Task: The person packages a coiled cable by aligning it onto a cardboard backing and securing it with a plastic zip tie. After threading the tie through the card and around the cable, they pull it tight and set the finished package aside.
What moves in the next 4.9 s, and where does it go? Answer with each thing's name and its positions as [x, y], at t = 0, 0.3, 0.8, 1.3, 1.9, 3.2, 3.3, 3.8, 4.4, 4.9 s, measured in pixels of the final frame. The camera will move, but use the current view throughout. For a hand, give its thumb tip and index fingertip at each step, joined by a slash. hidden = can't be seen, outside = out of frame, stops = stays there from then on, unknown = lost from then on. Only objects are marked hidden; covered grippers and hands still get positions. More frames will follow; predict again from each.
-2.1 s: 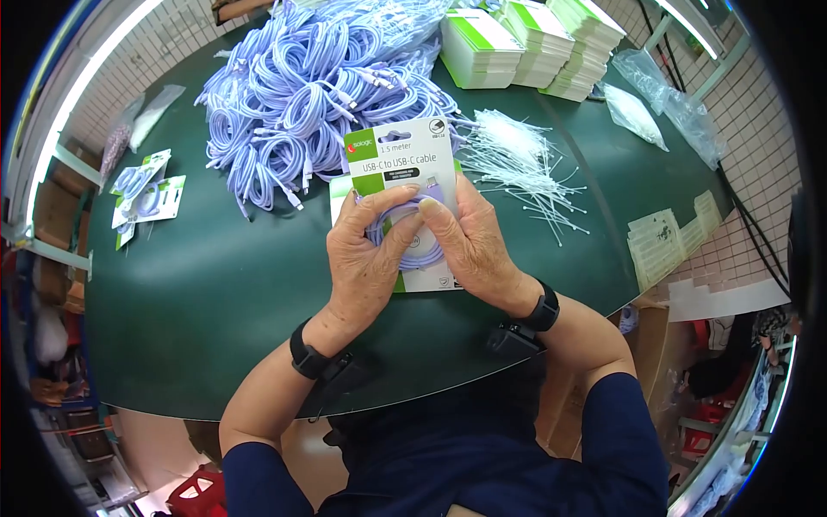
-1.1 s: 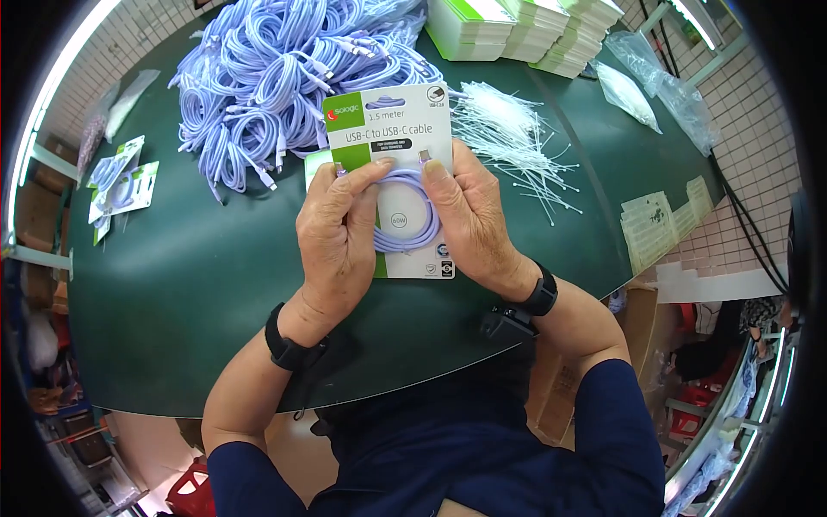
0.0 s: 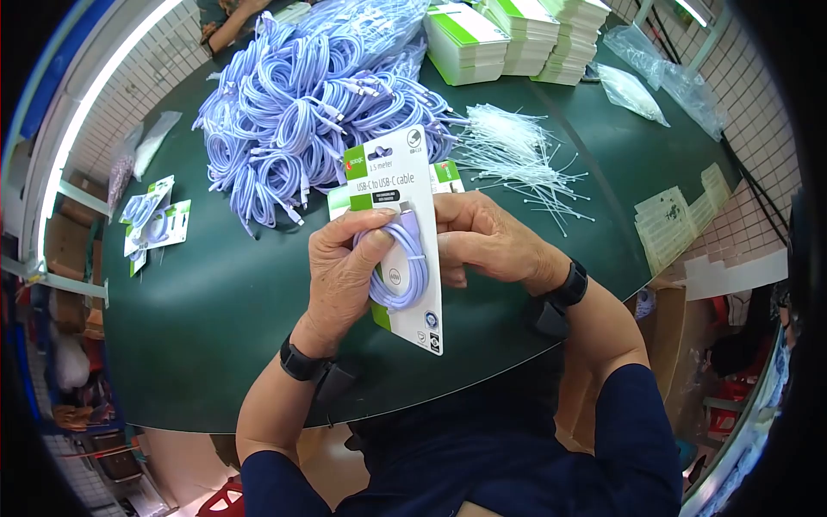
green and white cardboard backing card: [398, 233] [396, 229] [390, 240] [369, 226] [361, 199] [392, 218] [394, 214] [402, 214] [421, 191] [426, 194]
coiled purple USB-C cable: [392, 265] [390, 262] [380, 270] [365, 259] [367, 235] [397, 249] [397, 245] [400, 241] [421, 216] [421, 220]
left hand: [383, 237]/[390, 217] [381, 234]/[385, 214] [371, 240]/[374, 221] [360, 233]/[359, 217] [362, 216]/[354, 193] [399, 228]/[381, 208] [394, 229]/[373, 210] [393, 221]/[380, 202] [422, 237]/[408, 214] [408, 240]/[406, 213]
right hand: [430, 253]/[393, 237] [422, 248]/[422, 248] [414, 262]/[380, 265] [421, 251]/[405, 253] [449, 194]/[439, 166] [419, 210]/[390, 215] [417, 216]/[394, 217] [413, 216]/[400, 209] [439, 192]/[429, 183] [448, 175]/[431, 155]

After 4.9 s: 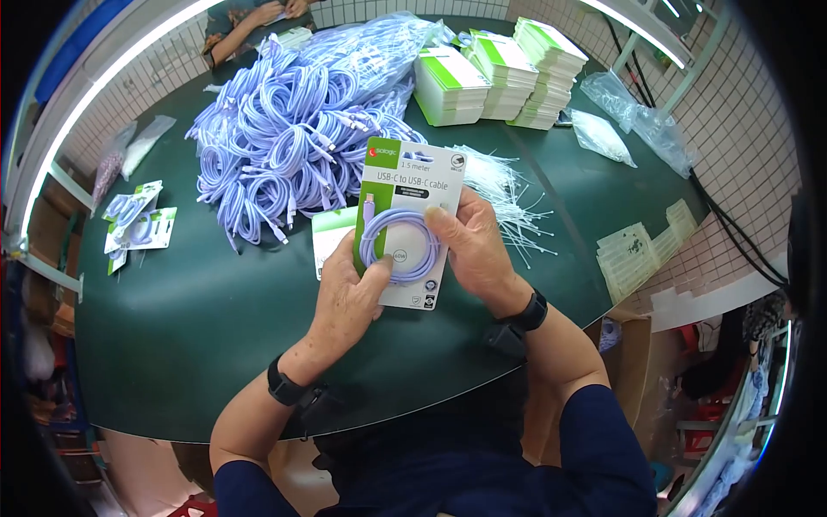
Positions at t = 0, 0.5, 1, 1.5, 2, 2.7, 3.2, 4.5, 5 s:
green and white cardboard backing card: [406, 222] [402, 242] [402, 255] [414, 281] [404, 257] [372, 264] [372, 264] [363, 227] [374, 232]
coiled purple USB-C cable: [399, 246] [395, 257] [395, 268] [403, 287] [400, 255] [376, 258] [375, 268] [359, 230] [370, 236]
left hand: [387, 263]/[385, 239] [381, 266]/[383, 253] [385, 275]/[387, 257] [386, 291]/[386, 278] [385, 259]/[342, 192] [368, 244]/[356, 217] [361, 254]/[365, 240] [326, 212]/[337, 197] [339, 218]/[350, 196]
right hand: [427, 206]/[412, 189] [415, 238]/[414, 207] [413, 244]/[403, 231] [430, 231]/[419, 210] [414, 242]/[412, 220] [396, 259]/[390, 234] [393, 262]/[389, 235] [477, 212]/[479, 204] [471, 208]/[473, 205]

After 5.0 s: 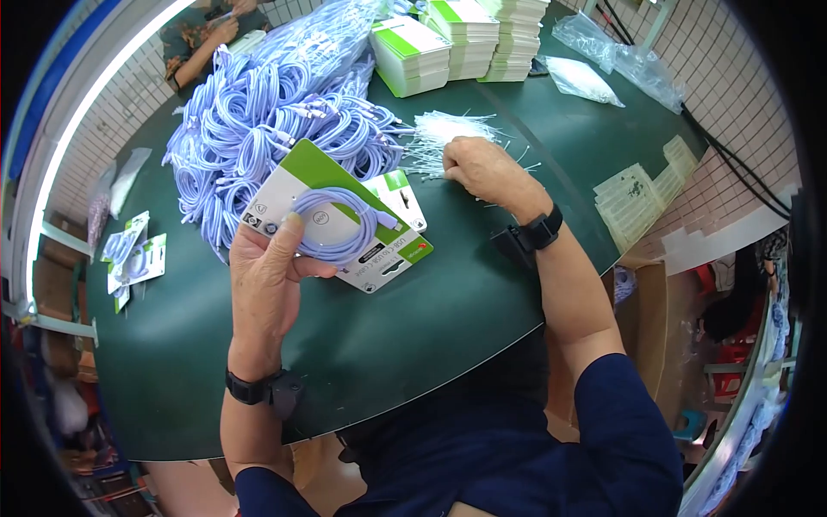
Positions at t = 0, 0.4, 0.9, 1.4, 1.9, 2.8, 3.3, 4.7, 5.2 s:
green and white cardboard backing card: [336, 220] [343, 220] [310, 225] [305, 239] [307, 245] [295, 244] [298, 250] [347, 297] [339, 276]
coiled purple USB-C cable: [333, 225] [343, 230] hidden hidden hidden hidden hidden [349, 292] [343, 281]
white plastic zip tie: hidden hidden [426, 129] [393, 167] [409, 218] [391, 274] [359, 286] hidden [335, 271]
left hand: [295, 213]/[306, 188] [306, 236]/[315, 208] [296, 251]/[299, 217] [319, 266]/[305, 252] [327, 273]/[303, 271] [327, 278]/[309, 275] [329, 282]/[311, 280] [302, 254]/[317, 244] [325, 272]/[319, 239]
right hand: [450, 174]/[451, 171] [444, 170]/[444, 167] [431, 135]/[432, 135] [404, 171]/[392, 157] [387, 229]/[386, 212] [373, 281]/[370, 269] [361, 294]/[347, 286] [362, 282]/[331, 286] [350, 269]/[340, 269]

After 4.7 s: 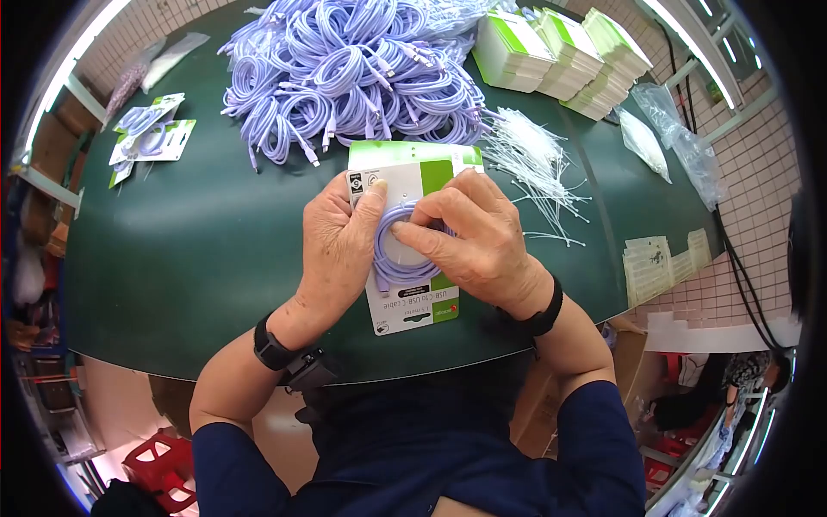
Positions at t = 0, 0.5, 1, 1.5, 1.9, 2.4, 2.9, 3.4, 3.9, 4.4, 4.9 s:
green and white cardboard backing card: [407, 248] [416, 222] [408, 221] [407, 219] [413, 226] [421, 239] [421, 236] [421, 232] [418, 235] stops
coiled purple USB-C cable: [413, 243] [418, 228] [415, 221] [413, 221] [417, 229] [423, 240] [423, 240] [422, 239] [419, 241] [423, 248] [425, 245]
white plastic zip tie: hidden [416, 215] [420, 221] [425, 226] [434, 230] [436, 210] [431, 206] [426, 208] [424, 212] [427, 218] [425, 226]
left hand: [379, 184]/[394, 181] [405, 212]/[406, 177] [388, 196]/[393, 171] [389, 195]/[394, 168] [396, 208]/[404, 184] [409, 219]/[417, 197] unknown
right hand: [429, 238]/[405, 229] [427, 219]/[429, 214] [423, 253]/[440, 250] [426, 262]/[446, 252] [432, 239]/[455, 230] [437, 202]/[444, 189] [441, 233]/[434, 223] [439, 230]/[439, 221] [438, 215]/[432, 204] [445, 216]/[437, 207] [482, 171]/[488, 154]

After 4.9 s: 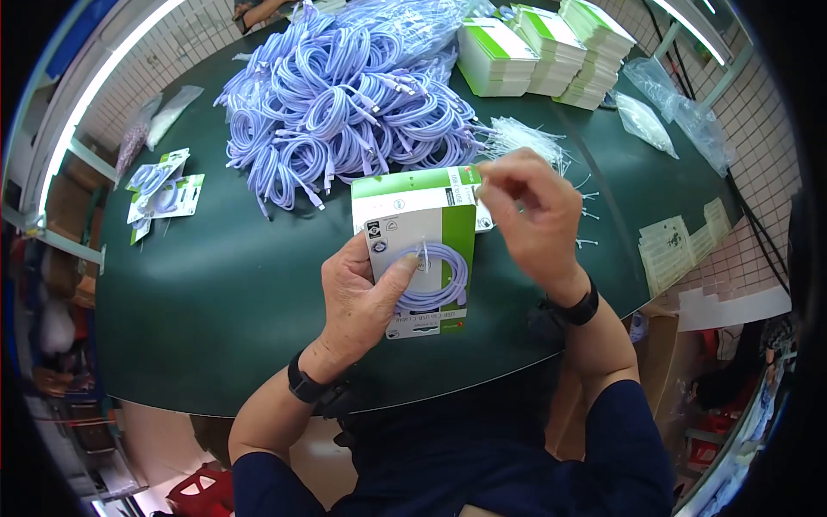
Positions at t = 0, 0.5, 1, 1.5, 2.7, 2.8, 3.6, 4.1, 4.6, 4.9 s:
green and white cardboard backing card: [423, 271] [444, 285] [440, 282] [444, 312] [446, 253] [447, 253] [434, 242] [442, 236] [451, 300] [395, 183]
coiled purple USB-C cable: [428, 275] [447, 296] [446, 298] [450, 323] [440, 245] [441, 246] [431, 228] [438, 219] [427, 298] [393, 214]
white plastic zip tie: [425, 257] [444, 279] [439, 263] [449, 260] hidden hidden hidden hidden hidden hidden
left hand: [412, 260]/[411, 230] [431, 285]/[427, 252] [428, 284]/[418, 246] [436, 286]/[417, 264] [430, 293]/[442, 266] [432, 291]/[444, 266] [445, 266]/[441, 251] [434, 261]/[423, 228] [418, 280]/[421, 228] [373, 222]/[355, 210]
right hand: [469, 198]/[473, 181] [451, 246]/[444, 251] [445, 222]/[461, 224] [485, 170]/[489, 174] [443, 217]/[426, 201] [441, 221]/[427, 203] [440, 207]/[431, 212] [451, 202]/[439, 190] [444, 274]/[427, 243] [460, 196]/[432, 182]

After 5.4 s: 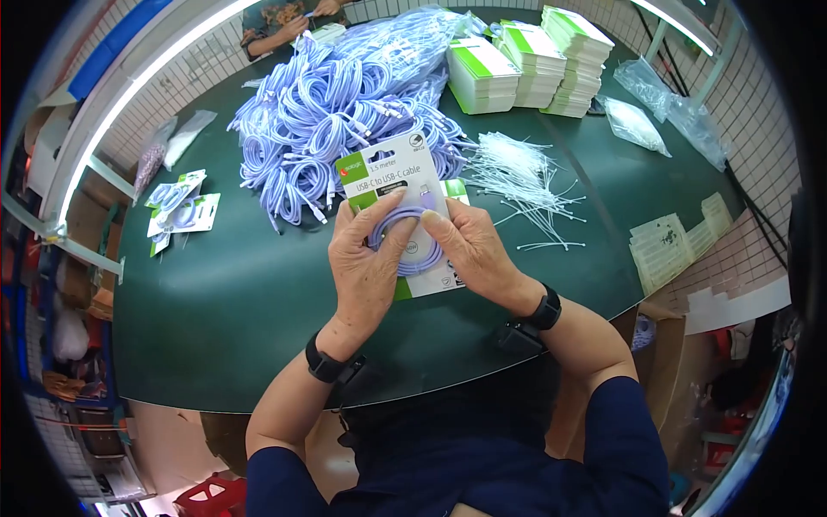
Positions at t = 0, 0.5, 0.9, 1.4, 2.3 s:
green and white cardboard backing card: [402, 215] [414, 221] [412, 228] [419, 216] [397, 214]
left hand: [410, 224]/[398, 189] [416, 228]/[416, 209] [422, 234]/[419, 217] [398, 225]/[394, 207] [373, 217]/[370, 200]
right hand: [426, 213]/[409, 211] [439, 209]/[413, 213] [433, 211]/[409, 216] [442, 202]/[423, 206] [415, 242]/[409, 221]

